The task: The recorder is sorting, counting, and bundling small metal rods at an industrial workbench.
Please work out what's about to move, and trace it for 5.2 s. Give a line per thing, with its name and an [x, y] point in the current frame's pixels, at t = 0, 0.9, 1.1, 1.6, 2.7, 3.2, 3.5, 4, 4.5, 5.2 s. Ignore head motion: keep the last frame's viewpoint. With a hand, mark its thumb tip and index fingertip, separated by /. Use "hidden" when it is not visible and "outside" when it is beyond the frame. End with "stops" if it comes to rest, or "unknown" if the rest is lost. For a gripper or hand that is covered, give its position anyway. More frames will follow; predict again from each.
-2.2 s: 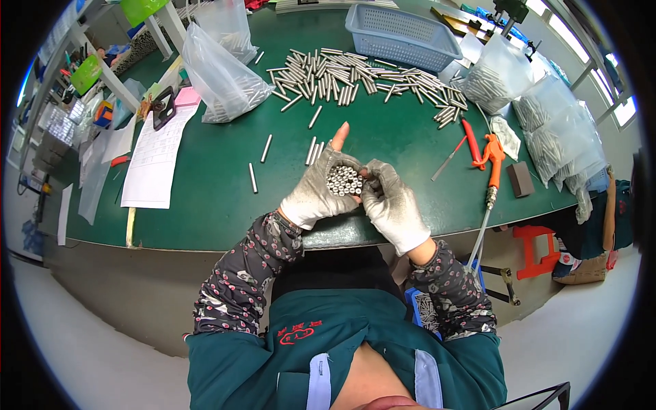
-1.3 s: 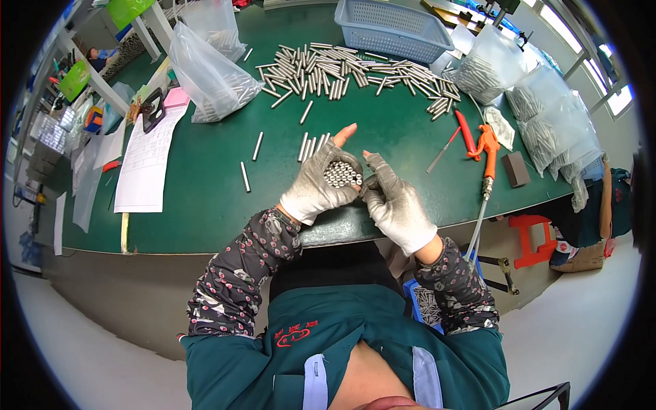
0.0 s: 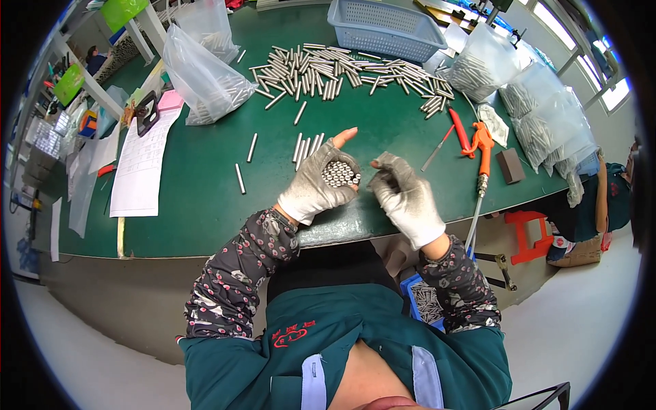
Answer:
bundle of metal rods: [339, 174] [338, 175] [341, 175] [340, 180] [343, 181] [341, 184] [346, 182] [350, 181] stops
orange air blow gun: [483, 141] [483, 141] [483, 141] [483, 141] [483, 141] [481, 141] [512, 143] [466, 220] [431, 331] [471, 160]
left hand: [354, 194]/[354, 133] [353, 195]/[352, 134] [355, 195]/[354, 134] [359, 204]/[354, 134] [355, 206]/[357, 137] [351, 207]/[359, 141] [357, 205]/[364, 141] [358, 204]/[368, 141] [359, 200]/[374, 140] [359, 200]/[373, 141]
right hand: [382, 179]/[380, 164] [362, 179]/[363, 171] [362, 177]/[362, 173] [361, 190]/[362, 182] [392, 181]/[394, 181] [478, 160]/[485, 165] [502, 165]/[490, 151] [464, 256]/[459, 233] [446, 354]/[436, 335] [486, 192]/[481, 168]

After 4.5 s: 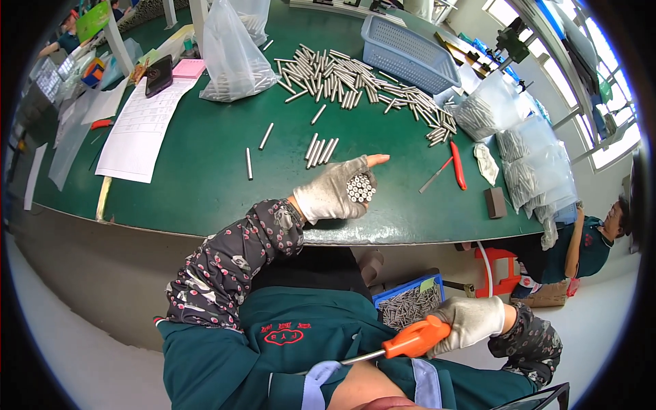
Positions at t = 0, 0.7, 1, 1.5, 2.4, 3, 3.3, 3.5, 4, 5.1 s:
orange air blow gun: [418, 337] [472, 189] [468, 188] [465, 182] [456, 183] [464, 193] [459, 193] [456, 198] [457, 199] [471, 200]
left hand: [360, 208]/[386, 156] [360, 209]/[385, 156] [360, 209]/[384, 156] [361, 210]/[382, 156] [360, 208]/[375, 146] [361, 213]/[376, 148] [360, 213]/[376, 149] [360, 214]/[376, 150] [360, 212]/[379, 156] [361, 211]/[380, 176]
right hand: [429, 361]/[418, 343] [478, 218]/[476, 198] [477, 215]/[473, 196] [475, 212]/[473, 189] [464, 214]/[463, 191] [475, 216]/[474, 195] [468, 226]/[466, 199] [465, 225]/[464, 198] [466, 224]/[465, 197] [478, 227]/[478, 203]

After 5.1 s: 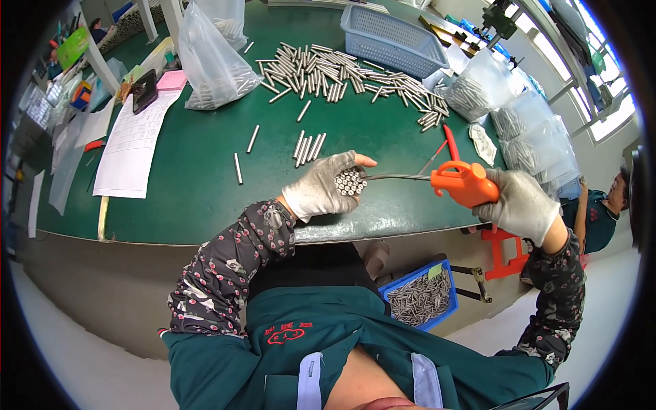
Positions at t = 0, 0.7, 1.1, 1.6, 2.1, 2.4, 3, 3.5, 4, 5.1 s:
bundle of metal rods: [351, 182] [348, 184] [343, 185] [336, 187] [338, 185] [341, 183] [334, 185] [333, 184] [336, 182] [327, 186]
orange air blow gun: [466, 184] [454, 175] [527, 152] [515, 166] [507, 165] stops
single metal rod: hidden hidden hidden hidden [360, 221] [357, 221] [358, 187] hidden hidden hidden
left hand: [356, 205]/[372, 167] [355, 205]/[372, 164] [351, 205]/[367, 165] [343, 209]/[359, 166] [349, 207]/[363, 167] [351, 207]/[368, 164] [345, 210]/[357, 156] [345, 212]/[319, 122] [348, 213]/[331, 128] [337, 219]/[329, 133]
right hand: [478, 212]/[476, 187] [467, 207]/[464, 179] [516, 170]/[514, 171] [502, 170]/[504, 179] [438, 190]/[448, 168] [362, 227]/[367, 217] [350, 195]/[352, 183] [348, 202]/[349, 179] [351, 197]/[349, 176] [302, 201]/[317, 144]

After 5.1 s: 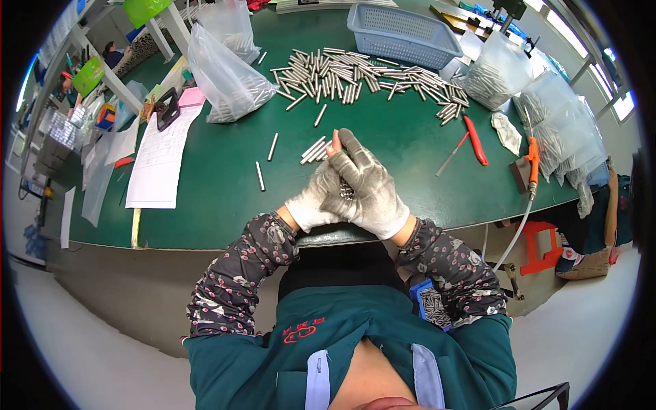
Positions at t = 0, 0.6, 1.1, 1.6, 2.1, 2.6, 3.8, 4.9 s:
bundle of metal rods: [347, 188] [346, 191] [373, 164] [383, 160] [370, 157] [352, 146] [358, 172] [359, 169]
small row of metal rods: [317, 151] [315, 134] stops
left hand: [361, 219]/[346, 135] [356, 225]/[339, 147] [356, 215]/[333, 138] [388, 209]/[377, 135] [399, 181]/[373, 131] [374, 157]/[353, 128] [370, 200]/[370, 151] [369, 196]/[367, 157]
right hand: [323, 203]/[334, 148] [334, 202]/[334, 178] [382, 134]/[374, 138] [387, 144]/[376, 139] [383, 141]/[367, 135] [382, 137]/[362, 132] [369, 189]/[371, 164] [367, 184]/[371, 162]

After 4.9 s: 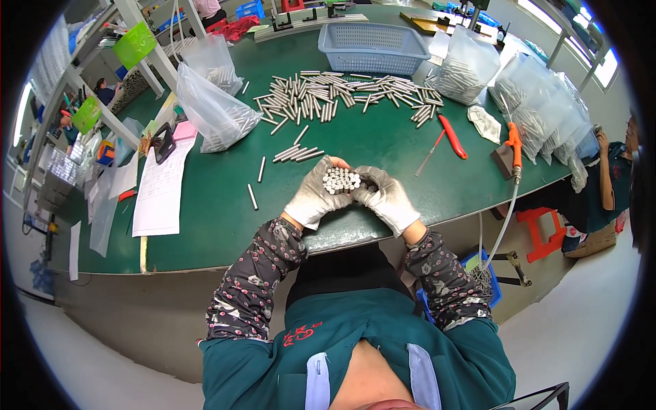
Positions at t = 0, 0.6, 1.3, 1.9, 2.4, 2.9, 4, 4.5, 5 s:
left hand: [353, 204]/[347, 169] [353, 202]/[346, 170] [355, 200]/[345, 167] [357, 200]/[346, 168] [356, 199]/[344, 161] [356, 204]/[339, 143] [356, 202]/[349, 148] [358, 202]/[351, 153] [358, 206]/[355, 157]
right hand: [350, 193]/[353, 173] [352, 195]/[354, 169] [353, 188]/[356, 165] [358, 184]/[354, 168] [357, 189]/[351, 155] [362, 192]/[354, 156] [364, 189]/[359, 174] [364, 189]/[359, 173] [358, 187]/[358, 171]

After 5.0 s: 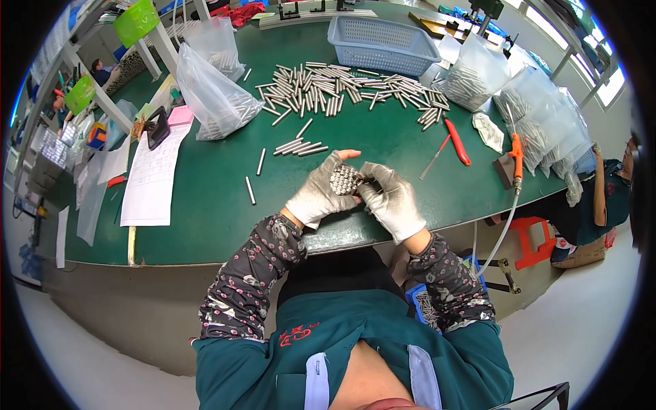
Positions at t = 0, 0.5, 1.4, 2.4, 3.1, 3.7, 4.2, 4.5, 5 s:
bundle of metal rods: [344, 179] [344, 180] [343, 181] [342, 187] [339, 186] [335, 189] [335, 185] [335, 177] [332, 177]
left hand: [361, 206]/[361, 156] [360, 205]/[361, 157] [363, 209]/[357, 164] [359, 209]/[355, 176] [354, 206]/[351, 178] [351, 208]/[346, 181] [353, 203]/[348, 166] [351, 204]/[323, 135] [347, 204]/[325, 138]
right hand: [362, 187]/[364, 170] [365, 187]/[365, 174] [361, 191]/[364, 181] [358, 197]/[359, 199] [394, 179]/[395, 181] [357, 191]/[353, 179] [353, 194]/[351, 168] [347, 190]/[348, 161] [346, 186]/[349, 158]

